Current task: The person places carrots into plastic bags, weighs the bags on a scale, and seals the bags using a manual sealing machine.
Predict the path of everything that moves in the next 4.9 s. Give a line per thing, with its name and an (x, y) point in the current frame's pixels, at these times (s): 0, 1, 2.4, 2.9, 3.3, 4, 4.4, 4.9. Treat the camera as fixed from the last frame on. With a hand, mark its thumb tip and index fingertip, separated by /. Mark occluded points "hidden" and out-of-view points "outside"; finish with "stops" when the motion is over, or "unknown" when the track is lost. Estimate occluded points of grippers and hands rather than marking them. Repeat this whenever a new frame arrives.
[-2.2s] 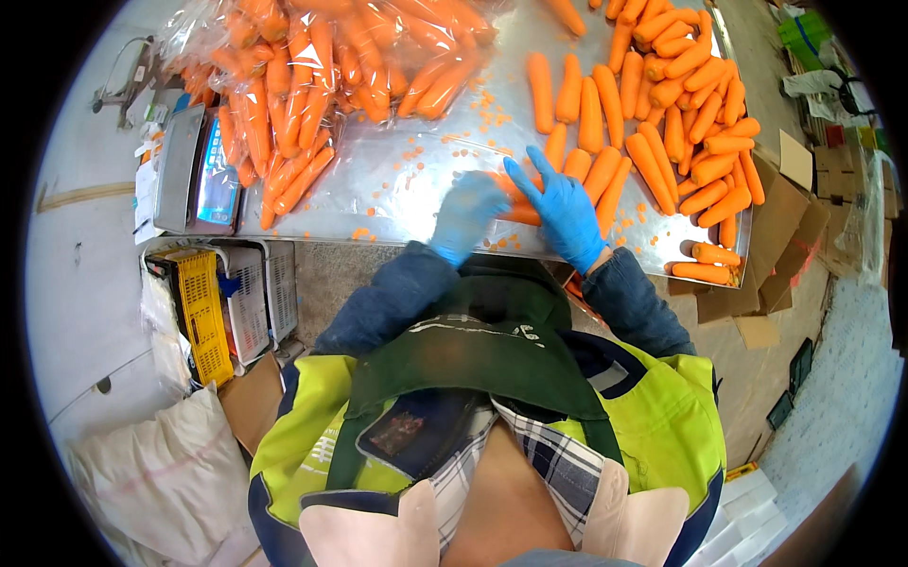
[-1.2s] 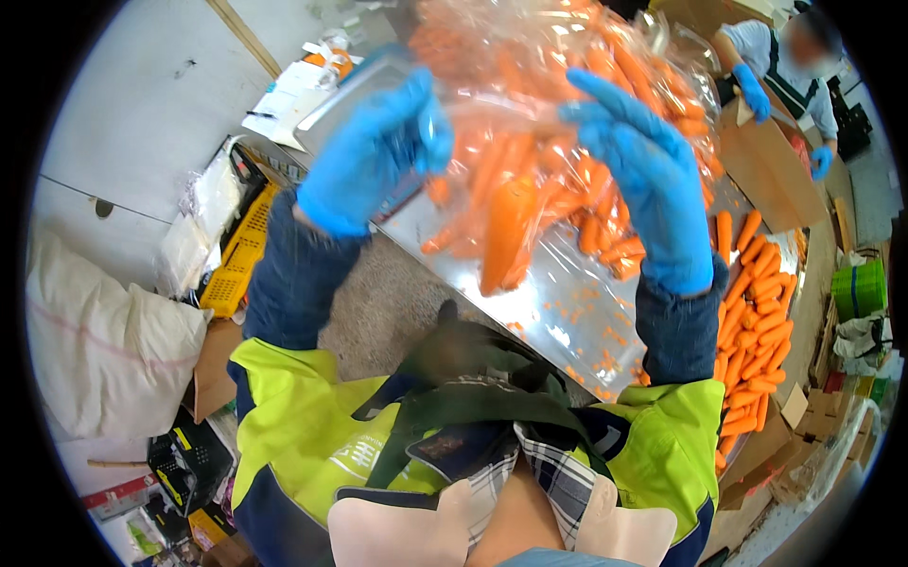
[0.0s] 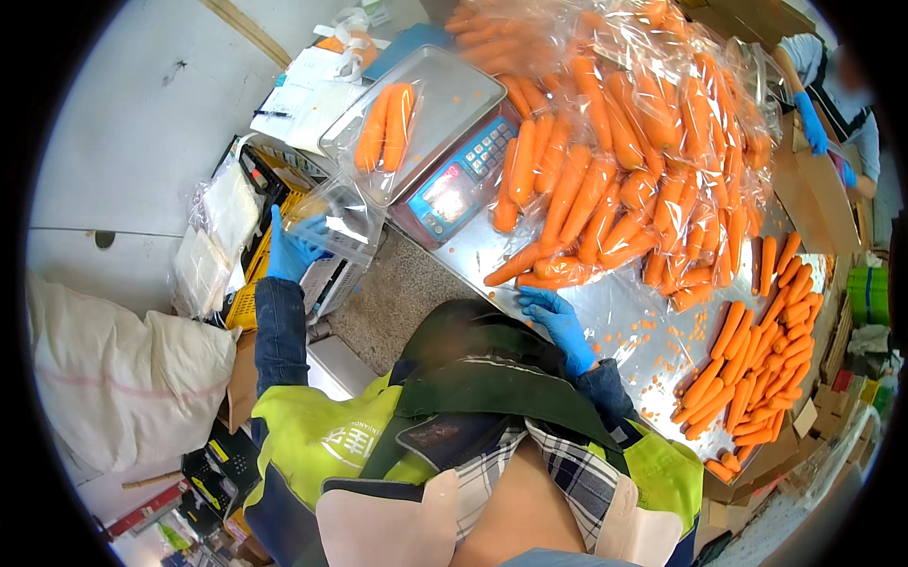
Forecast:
clear plastic bag of carrots: (384, 130) (683, 51) hidden hidden hidden hidden hidden hidden
three carrots with clear plastic bag: hidden (750, 347) (741, 326) (723, 347) (707, 389) (677, 390) (638, 404) (543, 362)
left hand: (291, 211)/(315, 219) outside (733, 322)/(728, 310) (713, 352)/(708, 331) (652, 371)/(648, 364) (663, 425)/(674, 423) (626, 392)/(630, 374) (514, 385)/(512, 380)
right hand: (529, 309)/(522, 293) (616, 365)/(625, 349) (745, 336)/(742, 323) (712, 357)/(712, 338) (692, 408)/(717, 385) (665, 411)/(694, 372) (634, 414)/(627, 399) (535, 386)/(530, 384)

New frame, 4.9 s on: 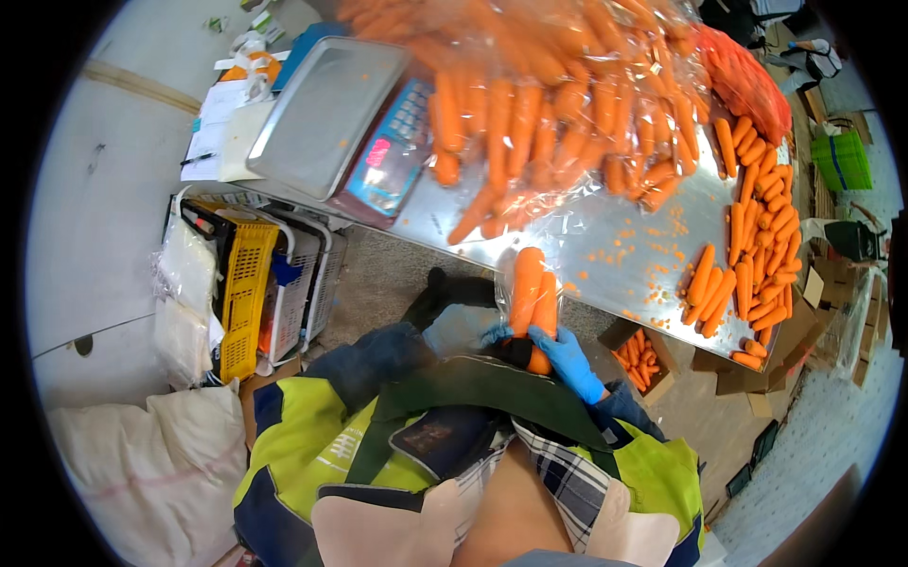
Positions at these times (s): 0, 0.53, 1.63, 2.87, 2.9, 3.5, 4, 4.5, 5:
three carrots with clear plastic bag: (532, 301) (376, 71) (309, 108) (298, 100) (299, 101) (302, 135) (527, 117) (512, 116) (512, 116)
digital weighing scale: (348, 130) (348, 130) (348, 130) (348, 130) (348, 130) (348, 130) (348, 130) (331, 117) (336, 114)
left hand: (509, 332)/(506, 328) (270, 80)/(292, 102) (220, 224)/(226, 218) (222, 152)/(246, 162) (225, 155)/(246, 165) (256, 11)/outside (342, 151)/(354, 155) (279, 185)/(295, 180) (280, 161)/(292, 153)
right hand: (532, 327)/(526, 328) (416, 32)/(380, 85) (347, 241)/(341, 233) (380, 200)/(392, 181) (382, 201)/(393, 183) (312, 154)/(353, 79) (555, 107)/(618, 96) (408, 51)/(412, 56) (408, 28)/(400, 43)

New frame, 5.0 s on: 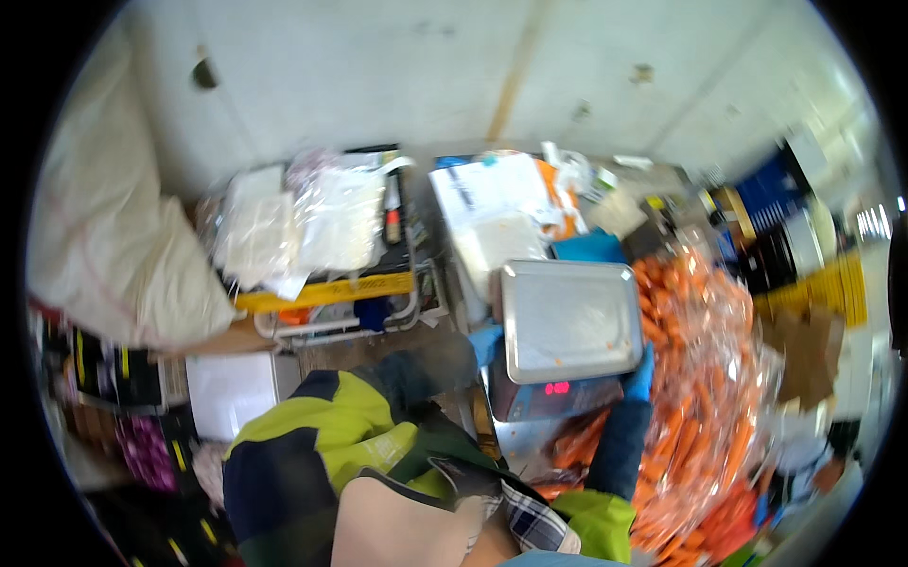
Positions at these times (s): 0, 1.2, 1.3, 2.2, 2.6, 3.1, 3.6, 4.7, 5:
digital weighing scale: (566, 337) (250, 213) (251, 214) (248, 218) hidden hidden hidden hidden hidden
manual bag sealing machine with blue tray: (668, 229) (668, 229) (668, 229) (668, 229) (668, 229) (677, 235) (675, 224) (609, 387) outside
left hand: (510, 315)/(515, 311) (200, 234)/(210, 238) (202, 238)/(211, 242) (265, 199)/(250, 195) (423, 120)/(409, 104) (655, 183)/(646, 186) (649, 195)/(646, 197) (613, 327)/(620, 328) outside
right hand: (651, 343)/(632, 334) (301, 199)/(310, 200) (294, 190)/(306, 193) (524, 415)/(540, 408) (534, 450)/(548, 447) (509, 453)/(516, 451) (532, 347)/(534, 340) (561, 394)/(587, 394) (581, 549)/(602, 554)

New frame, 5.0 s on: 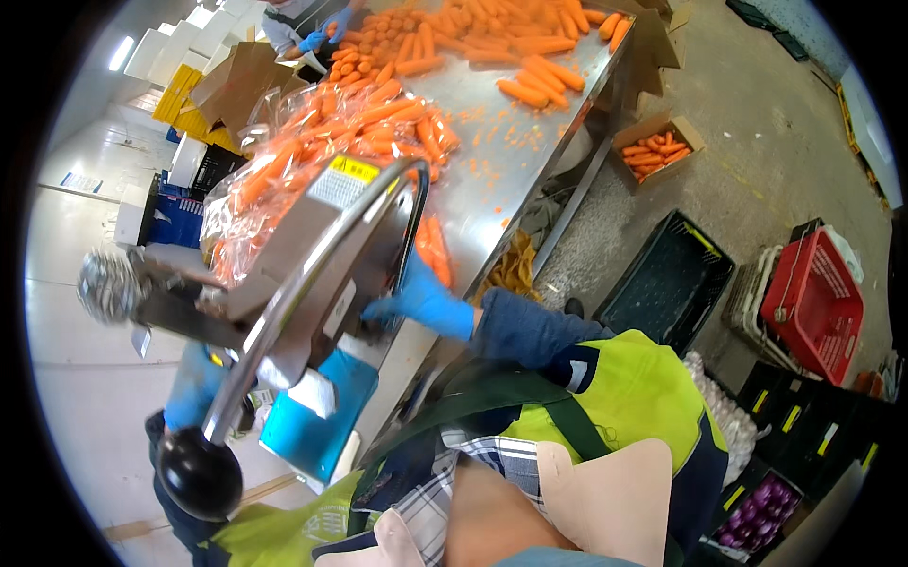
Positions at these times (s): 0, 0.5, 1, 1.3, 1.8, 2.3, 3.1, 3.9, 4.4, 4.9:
manual bag sealing machine with blue tray: (319, 276) (455, 88) (443, 99) (440, 94) (464, 77) (475, 105) (475, 115) stops
left hand: (252, 367)/(256, 351) (400, 117)/(400, 113) (406, 129)/(407, 127) (408, 126)/(408, 121) (430, 93)/(434, 98) (403, 176)/(414, 177) (405, 291)/(416, 275) (414, 291)/(419, 268) (413, 302)/(423, 276) (376, 277)/(381, 261)
right hand: (364, 317)/(381, 241) (480, 108)/(482, 81) (474, 105)/(471, 81) (472, 101)/(468, 83) (485, 83)/(478, 67) (498, 85)/(495, 77) (418, 267)/(421, 245) (430, 262)/(426, 249) (439, 261)/(428, 247) (504, 126)/(511, 113)

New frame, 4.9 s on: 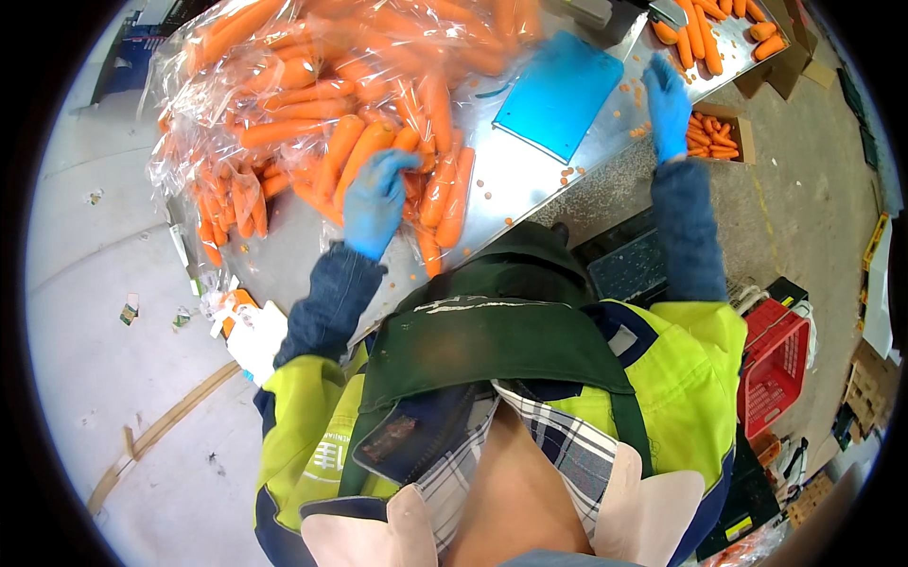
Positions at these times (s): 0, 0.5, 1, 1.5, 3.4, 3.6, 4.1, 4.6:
manual bag sealing machine with blue tray: (610, 21) (566, 83) (605, 7) (613, 26) hidden hidden hidden hidden
clear plastic bag of carrots: hidden hidden hidden hidden (323, 349) (323, 356) (333, 492) (370, 511)
left hand: (400, 179)/(416, 161) (422, 239)/(436, 232) (394, 191)/(400, 183) outside/(585, 15) (205, 275)/(210, 250) (314, 351)/(260, 324) (342, 483)/(334, 494) (382, 506)/(366, 522)
right hand: (648, 71)/(659, 59) (653, 7)/outside outside (649, 33)/(641, 26) (320, 273)/(311, 256) (322, 296)/(316, 294) (320, 371)/(307, 367) (335, 331)/(332, 326)

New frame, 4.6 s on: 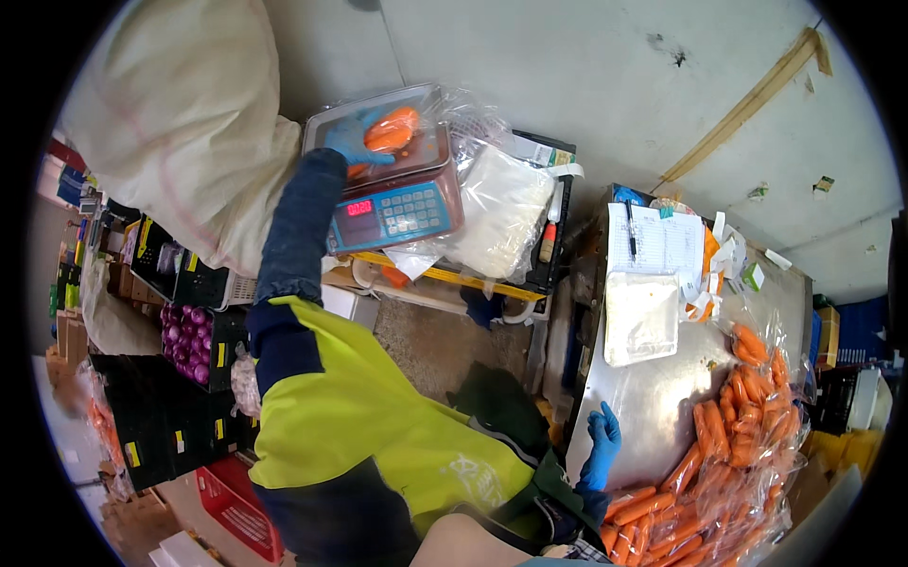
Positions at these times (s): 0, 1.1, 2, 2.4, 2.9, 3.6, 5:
clear plastic bag of carrots: (389, 132) (624, 295) hidden hidden hidden hidden hidden
clear plastic bag of carrots: hidden hidden hidden hidden (614, 545) (383, 150) (706, 407)
left hand: (382, 160)/(378, 107) (605, 318)/(642, 296) outside outside (609, 556)/(641, 534) (398, 141)/(401, 119) (664, 410)/(663, 403)
right hand: (599, 419)/(604, 405) (607, 449)/(660, 440) outside outside (661, 560)/(676, 531) (626, 432)/(627, 414) (612, 514)/(652, 514)

